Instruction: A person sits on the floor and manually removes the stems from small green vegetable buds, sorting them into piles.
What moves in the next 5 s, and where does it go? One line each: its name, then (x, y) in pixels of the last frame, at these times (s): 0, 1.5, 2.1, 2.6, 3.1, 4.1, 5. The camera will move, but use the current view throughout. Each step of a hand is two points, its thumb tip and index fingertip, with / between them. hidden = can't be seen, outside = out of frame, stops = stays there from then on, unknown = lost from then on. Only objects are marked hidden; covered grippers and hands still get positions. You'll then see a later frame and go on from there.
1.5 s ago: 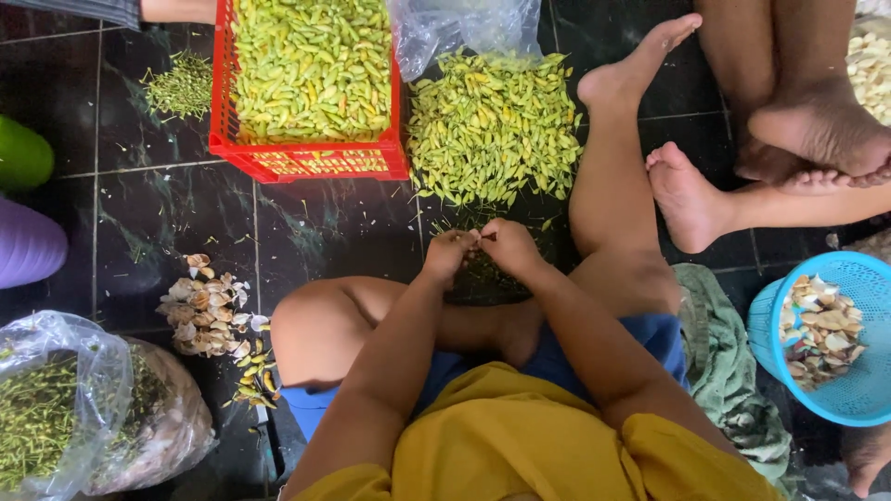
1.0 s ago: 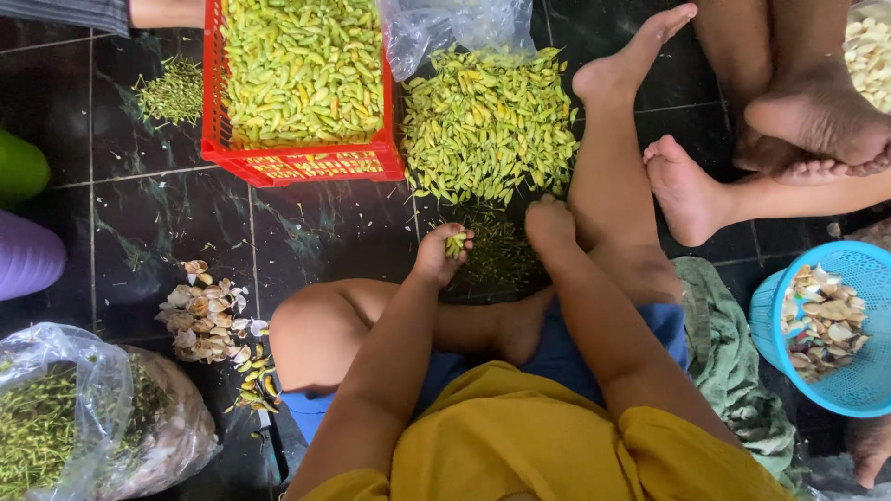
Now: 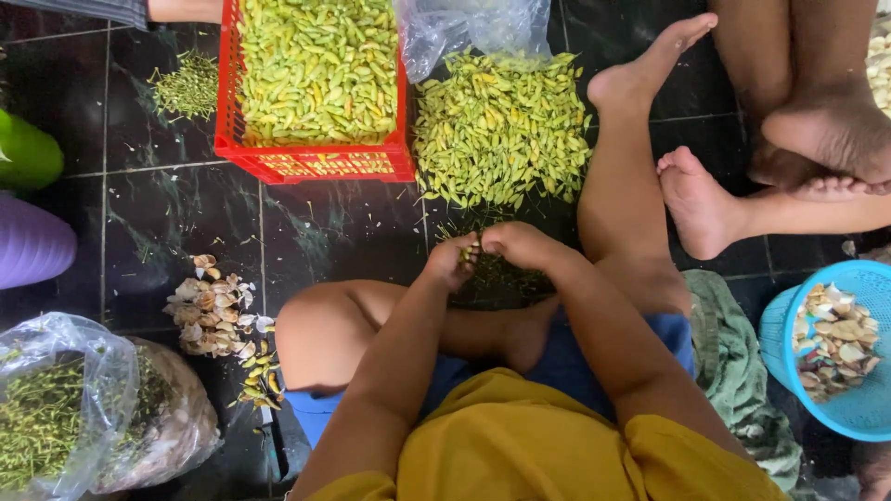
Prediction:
small green chili: hidden hidden hidden (479, 228) (472, 244) hidden hidden
left hand: (474, 233)/(474, 243) (262, 26)/(274, 37) (478, 253)/(470, 247) (470, 230)/(467, 232) (473, 241)/(467, 236) (477, 245)/(467, 241) (465, 240)/(471, 226)
right hand: (487, 248)/(487, 248) (487, 230)/(500, 234) (484, 199)/(479, 189) (486, 229)/(483, 221) (472, 249)/(477, 242) (486, 217)/(484, 215) (473, 224)/(478, 222)

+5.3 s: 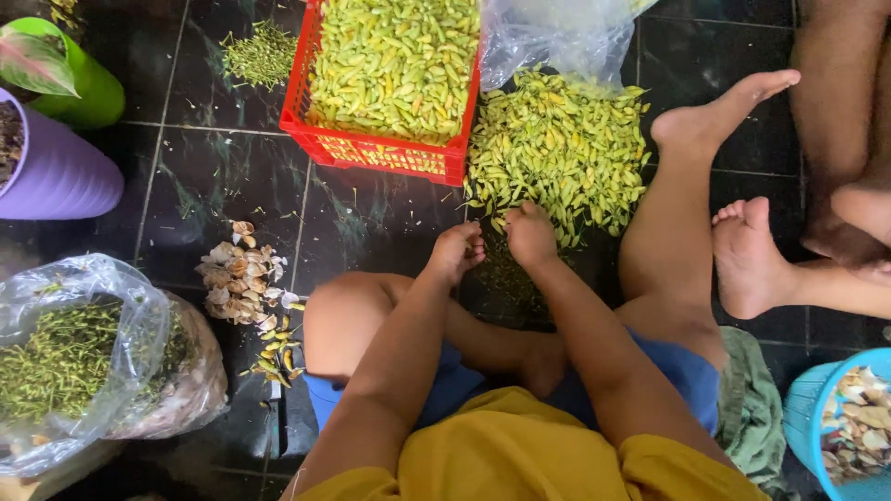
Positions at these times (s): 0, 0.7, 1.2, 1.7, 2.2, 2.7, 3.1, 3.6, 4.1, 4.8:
left hand: (477, 224)/(480, 230) (473, 224)/(474, 225) (490, 224)/(486, 229) (462, 218)/(466, 222) (495, 234)/(485, 241) (475, 236)/(480, 241) (487, 240)/(482, 243) (469, 238)/(474, 241) (500, 249)/(494, 245) (509, 236)/(497, 233)
right hand: (504, 227)/(513, 223) (507, 220)/(511, 211) (496, 240)/(500, 237) (491, 228)/(502, 226) (488, 232)/(492, 235) (492, 222)/(497, 218) (485, 231)/(484, 229) (485, 216)/(484, 212) (500, 231)/(503, 235) (510, 221)/(514, 221)

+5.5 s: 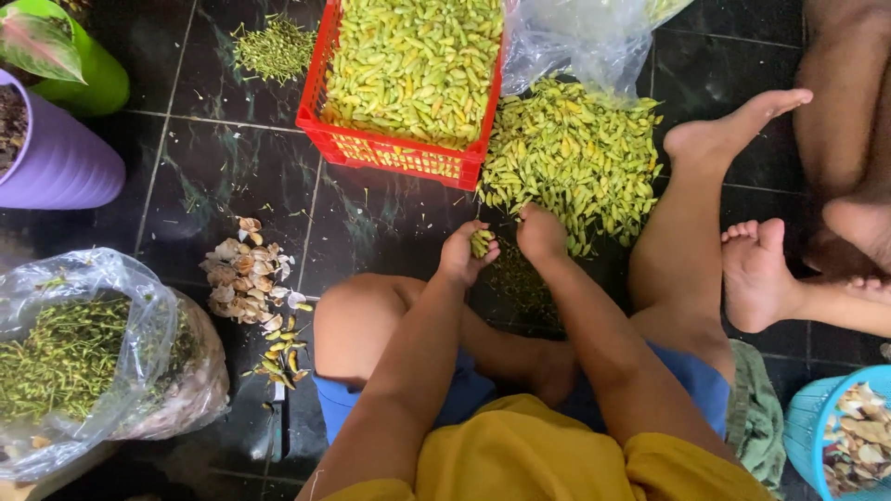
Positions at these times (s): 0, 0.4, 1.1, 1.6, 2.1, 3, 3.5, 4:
small green chili: hidden hidden hidden hidden hidden (493, 233) (495, 255) hidden
left hand: (483, 221)/(486, 227) (475, 220)/(477, 236) (498, 239)/(491, 244) (488, 226)/(490, 226) (484, 206)/(488, 219) (496, 203)/(474, 193) (496, 253)/(488, 254) (491, 235)/(490, 240)
right hand: (522, 222)/(526, 220) (515, 215)/(512, 199) (502, 229)/(501, 235) (525, 219)/(532, 220) (503, 217)/(501, 219) (501, 241)/(503, 234) (508, 258)/(504, 257) (518, 232)/(523, 229)

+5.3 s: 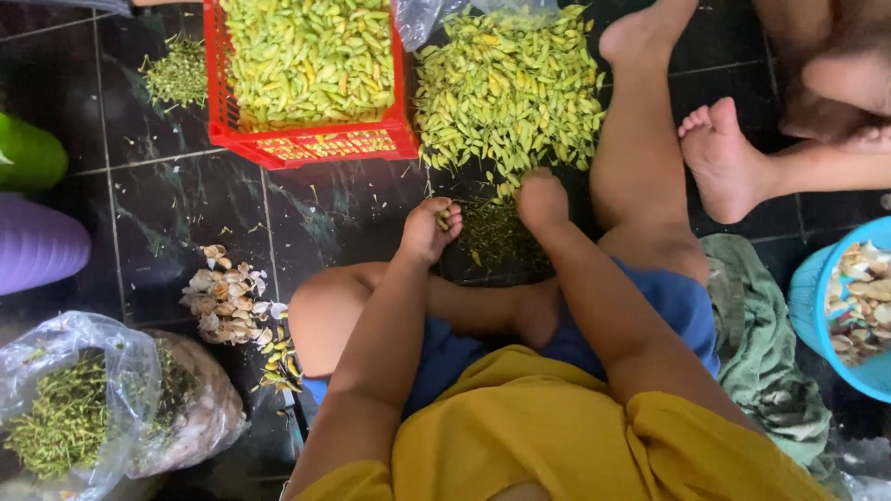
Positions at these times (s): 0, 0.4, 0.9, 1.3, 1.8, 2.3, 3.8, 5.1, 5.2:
handful of small green chilies: (444, 218) (436, 216) (426, 214) (435, 219) (445, 226) (455, 232) (379, 165) hidden hidden
left hand: (449, 199)/(448, 202) (475, 204)/(468, 206) (427, 193)/(428, 198) (429, 238)/(418, 241) (452, 216)/(451, 216) (461, 223)/(459, 226) (369, 152)/(373, 150) (468, 230)/(467, 228) (467, 231)/(468, 227)
right hand: (521, 189)/(531, 189) (476, 213)/(486, 212) (465, 257)/(479, 246) (474, 218)/(479, 215) (467, 212)/(471, 212) (460, 212)/(464, 213) (460, 219)/(481, 222) (470, 219)/(473, 214) (470, 214)/(476, 213)

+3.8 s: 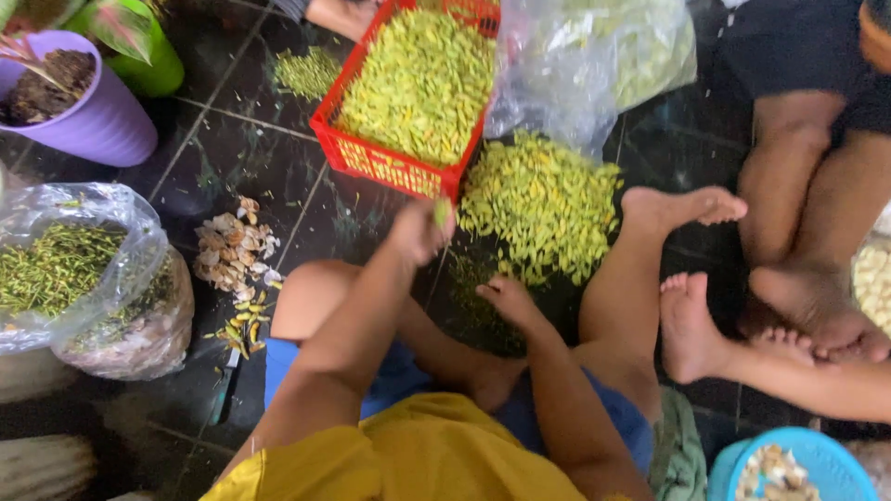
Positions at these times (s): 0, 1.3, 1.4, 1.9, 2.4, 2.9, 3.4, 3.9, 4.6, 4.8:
left hand: (440, 201)/(442, 201) (480, 303)/(479, 300) (480, 303)/(482, 300) (486, 303)/(483, 299) (479, 304)/(474, 307) (479, 289)/(477, 289) (487, 289)/(477, 292) (472, 270)/(475, 284) (489, 294)/(486, 291) (488, 293)/(486, 291)
right hand: (478, 289)/(494, 301) (484, 295)/(488, 293) (486, 291)/(490, 293) (511, 280)/(520, 281) (485, 288)/(485, 296) (514, 282)/(517, 283) (490, 290)/(491, 286) (505, 278)/(504, 275) (490, 283)/(491, 280) (510, 276)/(512, 274)

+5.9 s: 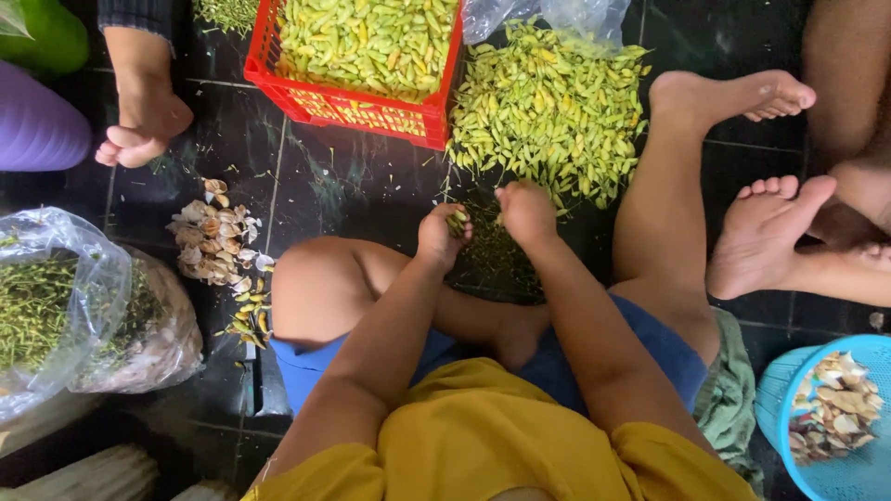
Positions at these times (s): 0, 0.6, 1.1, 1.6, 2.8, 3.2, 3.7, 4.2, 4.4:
left hand: (454, 204)/(463, 208) (477, 206)/(475, 213) (468, 190)/(471, 201) (485, 207)/(483, 211) (479, 206)/(476, 211) (459, 193)/(461, 196) (463, 197)/(464, 203) (469, 204)/(468, 205) (484, 214)/(478, 213)
right hand: (496, 193)/(510, 202) (481, 216)/(481, 208) (527, 209)/(540, 210) (497, 218)/(498, 214) (487, 222)/(487, 215) (492, 204)/(486, 198) (498, 225)/(504, 224) (495, 224)/(498, 214) (482, 220)/(486, 213)

